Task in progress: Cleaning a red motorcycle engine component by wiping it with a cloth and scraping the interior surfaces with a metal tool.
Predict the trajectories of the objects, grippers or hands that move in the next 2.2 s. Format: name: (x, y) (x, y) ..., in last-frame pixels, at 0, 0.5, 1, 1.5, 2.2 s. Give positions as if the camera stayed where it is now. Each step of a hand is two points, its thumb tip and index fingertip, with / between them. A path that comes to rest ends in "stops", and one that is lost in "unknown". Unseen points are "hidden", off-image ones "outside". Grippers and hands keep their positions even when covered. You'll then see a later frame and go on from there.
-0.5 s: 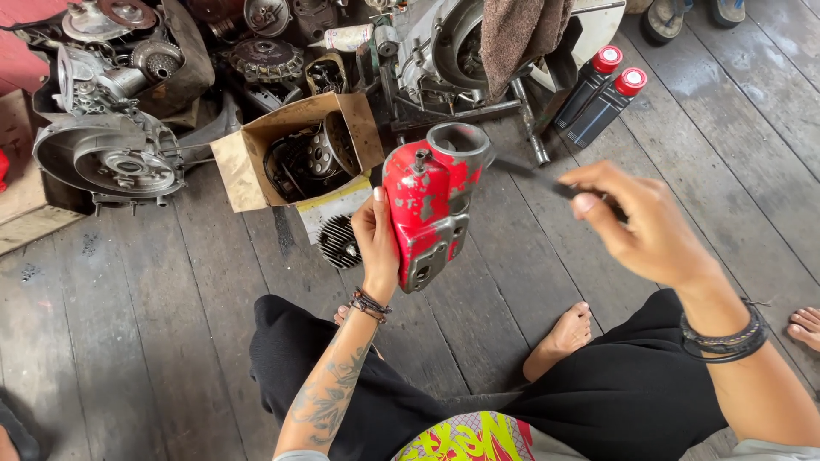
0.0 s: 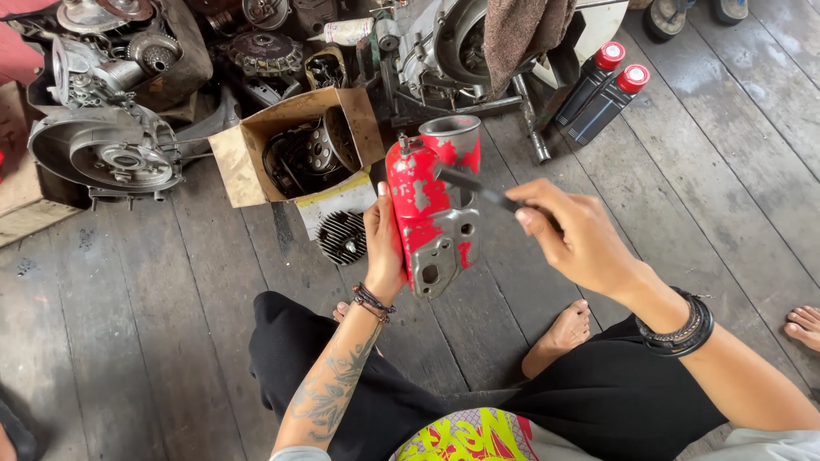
black-handled wire brush: (500, 200) (527, 218) (528, 223) (513, 220) (502, 236)
right hand: (518, 214)/(502, 203) (548, 220)/(532, 221) (545, 229)/(545, 229) (533, 225)/(534, 230) (521, 241)/(521, 249)

